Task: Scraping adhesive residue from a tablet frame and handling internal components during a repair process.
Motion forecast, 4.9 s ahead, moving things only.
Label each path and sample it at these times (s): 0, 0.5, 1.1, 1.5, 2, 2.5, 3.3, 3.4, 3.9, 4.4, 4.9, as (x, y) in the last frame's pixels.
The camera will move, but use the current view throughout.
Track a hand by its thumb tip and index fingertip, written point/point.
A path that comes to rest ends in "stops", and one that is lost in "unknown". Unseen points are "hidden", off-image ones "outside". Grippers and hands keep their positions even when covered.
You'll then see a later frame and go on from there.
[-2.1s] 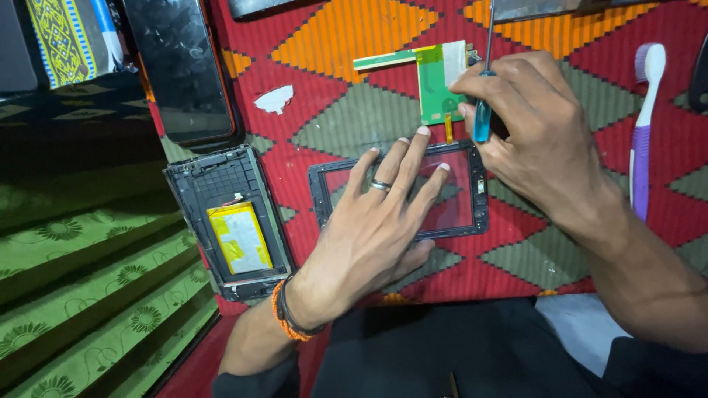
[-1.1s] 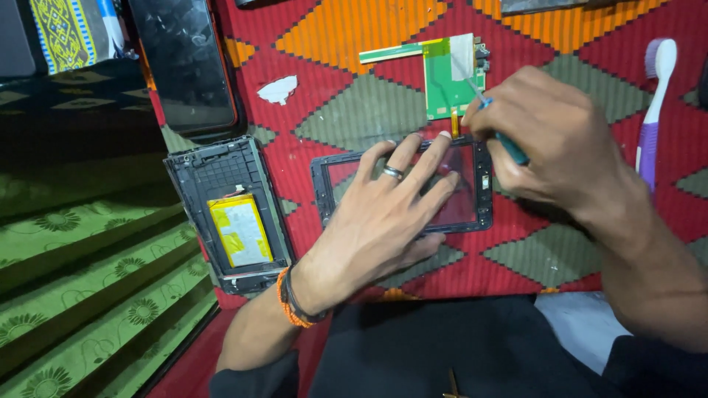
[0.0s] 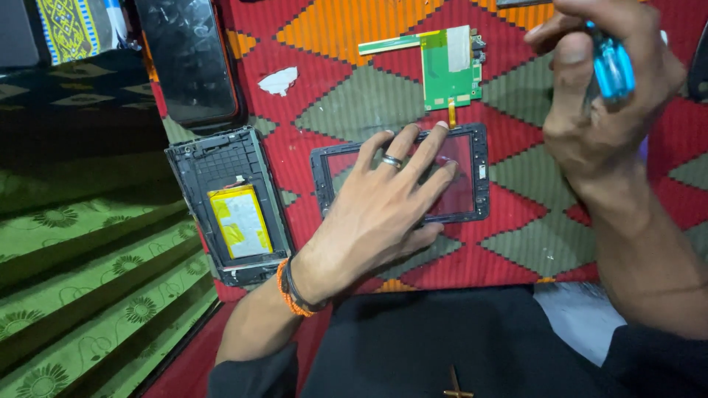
blue-handled screwdriver: (602, 46) (644, 48) (580, 103) (495, 121) (500, 122) (509, 110) (518, 106) (519, 105) (519, 109) (516, 109) (523, 104)
left hand: (433, 228)/(447, 164) (445, 218)/(445, 164) (444, 186)/(447, 102) (442, 166)/(440, 101) (446, 170)/(444, 108) (447, 173)/(445, 111) stops
right hand: (569, 35)/(566, 4) (624, 28)/(620, 15) (548, 95)/(563, 69) (475, 118)/(484, 99) (478, 122)/(486, 104) (486, 108)/(502, 91) (493, 107)/(508, 89) (492, 105)/(507, 89) (493, 106)/(507, 89) (491, 111)/(501, 93) (495, 106)/(507, 92)

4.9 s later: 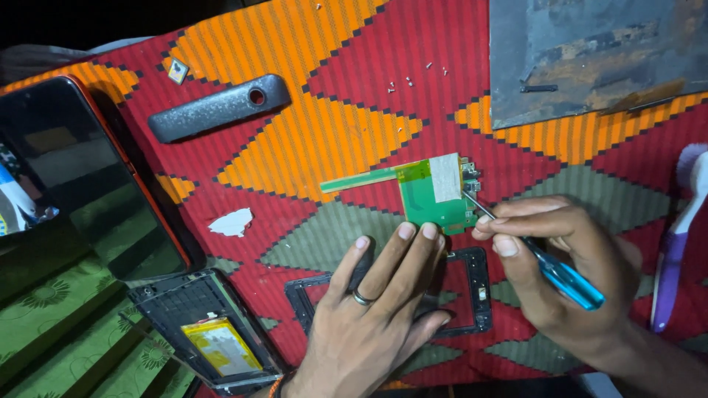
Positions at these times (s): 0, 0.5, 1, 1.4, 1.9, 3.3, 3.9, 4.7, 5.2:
blue-handled screwdriver: (533, 250) (533, 247) (529, 255) (532, 268) (530, 266) (524, 262) stops
green circuit board: (434, 195) (432, 195) (439, 211) (463, 226) (454, 220) (448, 222) (451, 218) (451, 222) (445, 224)
left hand: (445, 311)/(440, 243) (444, 310)/(438, 243) (448, 337)/(447, 267) (473, 248)/(468, 229) (470, 232)/(469, 230) (454, 230)/(440, 233) (457, 230)/(450, 224) (444, 217)/(440, 208) (436, 219)/(431, 212)
right hand: (498, 243)/(514, 226) (497, 243)/(513, 229) (496, 246)/(509, 236) (504, 255)/(514, 249) (503, 256)/(514, 254) (496, 251)/(505, 249) (495, 245)/(506, 243) (497, 246)/(513, 240) (495, 246)/(511, 236)

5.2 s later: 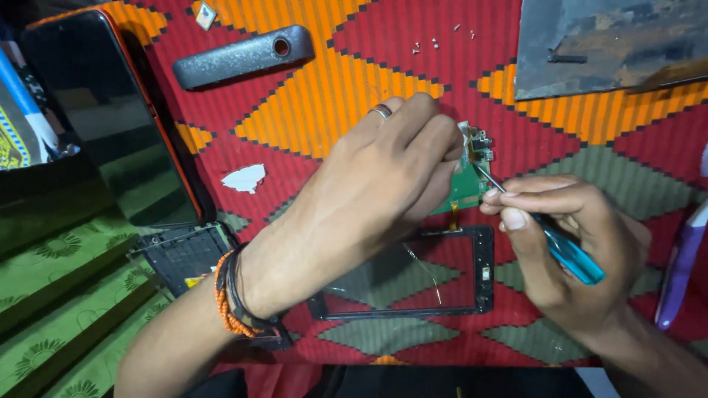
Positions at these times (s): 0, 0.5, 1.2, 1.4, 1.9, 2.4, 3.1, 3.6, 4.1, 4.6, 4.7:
blue-handled screwdriver: (540, 224) (551, 228) (538, 228) (540, 229) (520, 248) (525, 245) (538, 245) (538, 242) (544, 247) (539, 248) (534, 247)
green circuit board: (459, 170) (462, 170) (456, 149) (457, 143) (457, 138) (461, 134) (455, 127) stops
left hand: (451, 165)/(447, 153) (450, 167)/(445, 155) (445, 220)/(468, 185) (438, 227)/(461, 180) (426, 209)/(457, 167) (429, 208)/(453, 175) (419, 205)/(460, 169) (425, 207)/(467, 167) stops
right hand: (507, 213)/(524, 201) (516, 216)/(537, 203) (510, 215)/(526, 206) (514, 214)/(529, 212) (499, 233)/(509, 233) (499, 231)/(509, 230) (510, 222)/(521, 223) (511, 220)/(520, 221) (513, 225)/(525, 227) (511, 229)/(521, 231) (509, 228)/(517, 228)

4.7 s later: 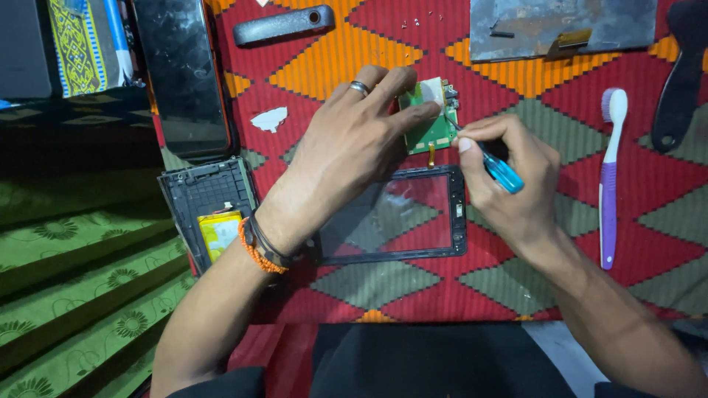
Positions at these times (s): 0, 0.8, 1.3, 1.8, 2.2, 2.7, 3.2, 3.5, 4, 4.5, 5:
blue-handled screwdriver: (482, 154) (502, 149) (489, 169) (480, 171) (493, 167) (537, 182) (527, 213) (541, 215) (563, 215) (666, 213) (672, 224)
purple and white toothbrush: (608, 175) (608, 175) (608, 175) (608, 175) (608, 175) (608, 175) (608, 175) (608, 175) (608, 175) (608, 175) (621, 192)
green circuit board: (426, 115) (433, 116) (425, 124) (417, 107) (402, 178) stops
black tablet frame with cracked glass: (387, 214) (387, 214) (387, 214) (387, 214) (387, 214) (387, 214) (387, 214) (387, 214) (387, 214) (372, 254) (365, 246)
left hand: (402, 136)/(430, 96) (400, 157)/(427, 123) (391, 186)/(411, 137) (400, 183)/(411, 135) (382, 187)/(407, 133) unknown
right hand: (464, 144)/(469, 138) (482, 134)/(491, 132) (468, 156)/(471, 153) (462, 163)/(466, 161) (474, 172)/(482, 167) (521, 172)/(505, 168) (507, 188)/(488, 181) (510, 190)/(491, 185) (546, 185)/(530, 173) (661, 218)/(662, 193) (628, 235)/(645, 225)

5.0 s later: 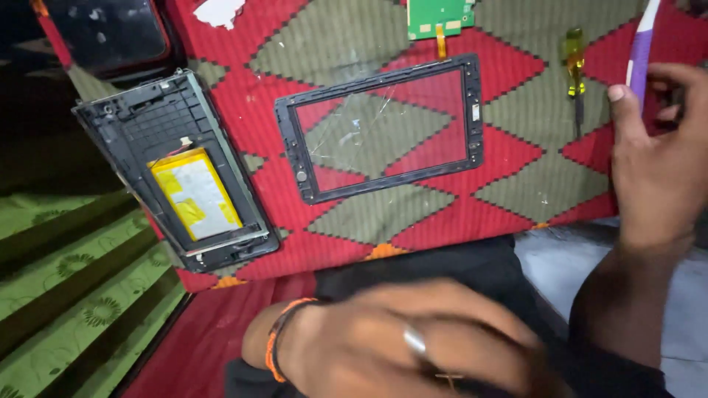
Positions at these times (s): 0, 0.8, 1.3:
blue-handled screwdriver: (702, 66) outside outside
purple and white toothbrush: (643, 39) (509, 176) (499, 200)
left hand: (496, 349)/(511, 360) (406, 193)/(434, 142) (397, 201)/(435, 147)
right hand: (636, 92)/(659, 77) (514, 218)/(532, 212) (510, 241)/(523, 234)

